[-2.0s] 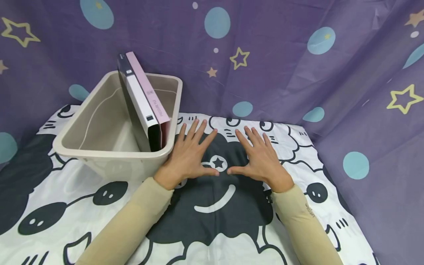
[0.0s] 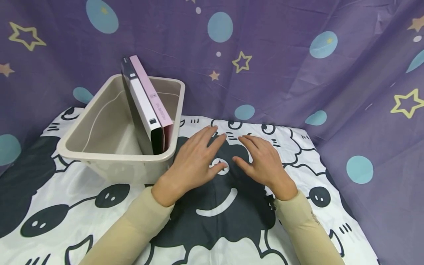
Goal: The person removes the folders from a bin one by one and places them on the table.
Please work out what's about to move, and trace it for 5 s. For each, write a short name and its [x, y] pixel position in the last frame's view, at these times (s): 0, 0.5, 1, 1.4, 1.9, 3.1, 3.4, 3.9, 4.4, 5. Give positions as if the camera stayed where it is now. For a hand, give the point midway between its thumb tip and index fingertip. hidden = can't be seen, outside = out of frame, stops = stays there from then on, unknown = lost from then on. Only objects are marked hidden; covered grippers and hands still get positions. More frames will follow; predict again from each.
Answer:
left hand: [220, 150] [222, 151] [222, 151] [222, 149] [217, 147] [188, 131] [175, 130] [148, 130] [123, 130] [107, 134]
right hand: [232, 148] [231, 148] [231, 148] [229, 146] [225, 143] [212, 135] [209, 133] [206, 130] [202, 127] [197, 124]

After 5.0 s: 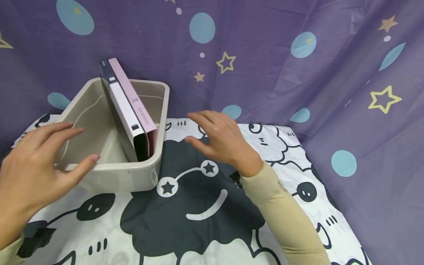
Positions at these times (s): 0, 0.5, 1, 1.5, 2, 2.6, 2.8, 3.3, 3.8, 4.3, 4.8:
left hand: [84, 143] [68, 144] [63, 144] [61, 143] [58, 145] [59, 146] [59, 145] [61, 143] stops
right hand: [182, 127] [176, 124] [173, 122] [167, 120] [162, 119] [155, 115] [153, 114] [148, 108] [140, 109] [139, 111] [136, 109]

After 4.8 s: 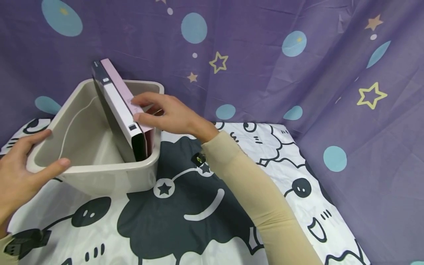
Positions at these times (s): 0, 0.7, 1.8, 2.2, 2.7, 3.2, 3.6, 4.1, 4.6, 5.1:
pink folder: [127, 99] [127, 100] [130, 105] [131, 106] [131, 108] [135, 107] [139, 108] [139, 108] [142, 106] [143, 105]
right hand: [130, 111] [123, 111] [126, 113] [130, 115] [131, 111] [139, 108] [142, 107] [142, 106] [150, 101] [148, 100]

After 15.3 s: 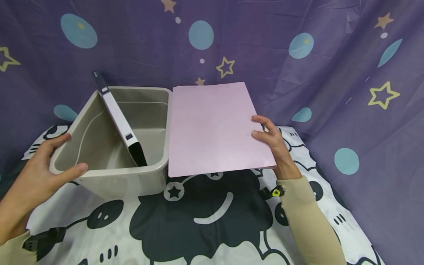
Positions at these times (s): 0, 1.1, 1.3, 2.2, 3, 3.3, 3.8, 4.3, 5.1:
pink folder: [217, 128] [218, 133] [218, 134] [215, 138] [213, 140] [213, 142] [211, 143] [210, 145] [209, 148]
right hand: [249, 125] [249, 130] [248, 131] [243, 135] [240, 136] [239, 137] [237, 138] [234, 140] [232, 143]

